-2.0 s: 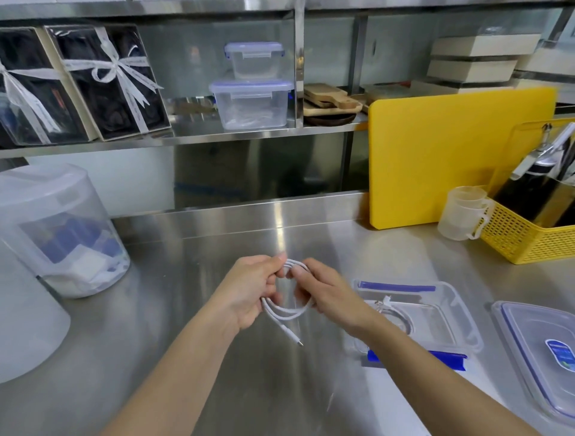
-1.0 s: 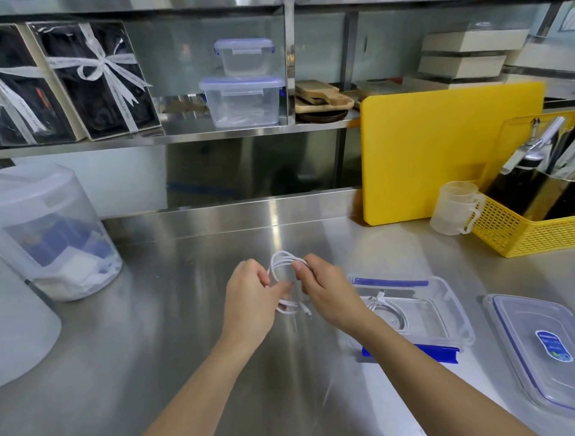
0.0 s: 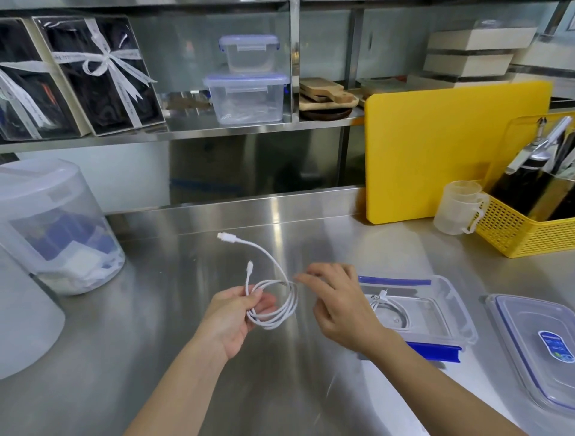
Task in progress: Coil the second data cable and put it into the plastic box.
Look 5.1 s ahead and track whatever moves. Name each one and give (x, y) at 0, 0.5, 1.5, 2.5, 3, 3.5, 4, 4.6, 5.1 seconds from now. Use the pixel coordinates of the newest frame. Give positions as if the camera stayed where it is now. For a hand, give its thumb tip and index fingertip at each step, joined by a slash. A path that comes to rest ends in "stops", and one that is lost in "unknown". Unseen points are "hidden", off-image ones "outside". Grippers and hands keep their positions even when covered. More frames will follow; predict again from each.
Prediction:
white data cable: (271, 301) (294, 312) (296, 326) (296, 322) (308, 323) (387, 297) (423, 309) (424, 317) (424, 304)
left hand: (260, 295)/(267, 291) (277, 304)/(289, 300) (293, 309)/(286, 319) (291, 297)/(293, 307) (296, 317)/(294, 319) (374, 289)/(369, 286) (411, 297)/(407, 294) (412, 299)/(401, 298) (375, 310)/(371, 309)
right hand: (318, 294)/(297, 275) (313, 268)/(313, 288) (292, 315)/(291, 308) (298, 291)/(304, 299) (321, 320)/(320, 306) (398, 284)/(398, 281) (438, 288)/(434, 285) (435, 303)/(429, 297) (407, 318)/(398, 321)

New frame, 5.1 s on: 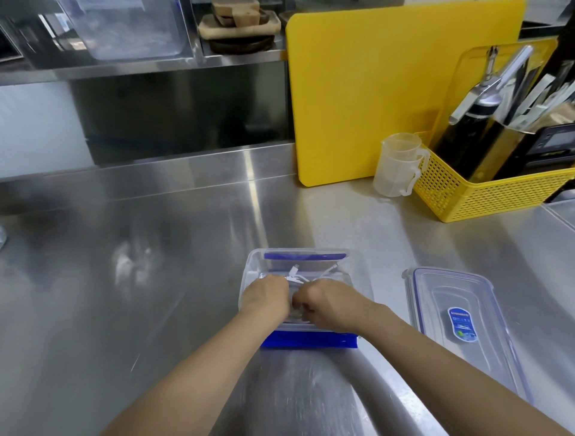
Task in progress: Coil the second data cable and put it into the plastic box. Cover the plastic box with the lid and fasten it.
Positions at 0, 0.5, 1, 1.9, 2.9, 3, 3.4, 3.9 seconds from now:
clear plastic lid with blue label: (464, 327) (464, 327) (464, 327) (464, 327) (452, 333) (457, 317) (388, 263) (310, 269)
left hand: (277, 292)/(277, 289) (276, 284)/(272, 274) (278, 299)/(281, 288) (445, 309)/(424, 287) (432, 337)/(409, 315) (426, 319)/(423, 310) (371, 267)/(360, 259) (237, 253)/(247, 271)
right hand: (305, 302)/(298, 305) (300, 300)/(292, 300) (298, 301)/(295, 298) (515, 302)/(530, 295) (480, 337)/(487, 337) (491, 325)/(496, 320) (432, 244)/(426, 222) (324, 234)/(322, 215)

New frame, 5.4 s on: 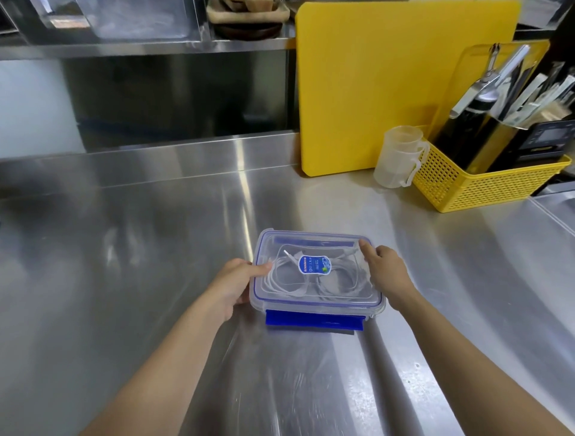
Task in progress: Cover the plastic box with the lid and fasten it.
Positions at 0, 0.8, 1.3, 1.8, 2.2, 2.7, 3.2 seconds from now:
left hand: (273, 263)/(263, 270) (286, 241)/(284, 232) (252, 267)/(246, 294) (290, 309)/(252, 282) (290, 318)/(300, 270) (291, 303)/(288, 282) (285, 303)/(278, 268)
right hand: (361, 237)/(362, 259) (344, 236)/(339, 229) (331, 240)/(328, 230) (332, 239)/(329, 229) (333, 242)/(327, 230) (334, 241)/(327, 231) (331, 247)/(325, 235)

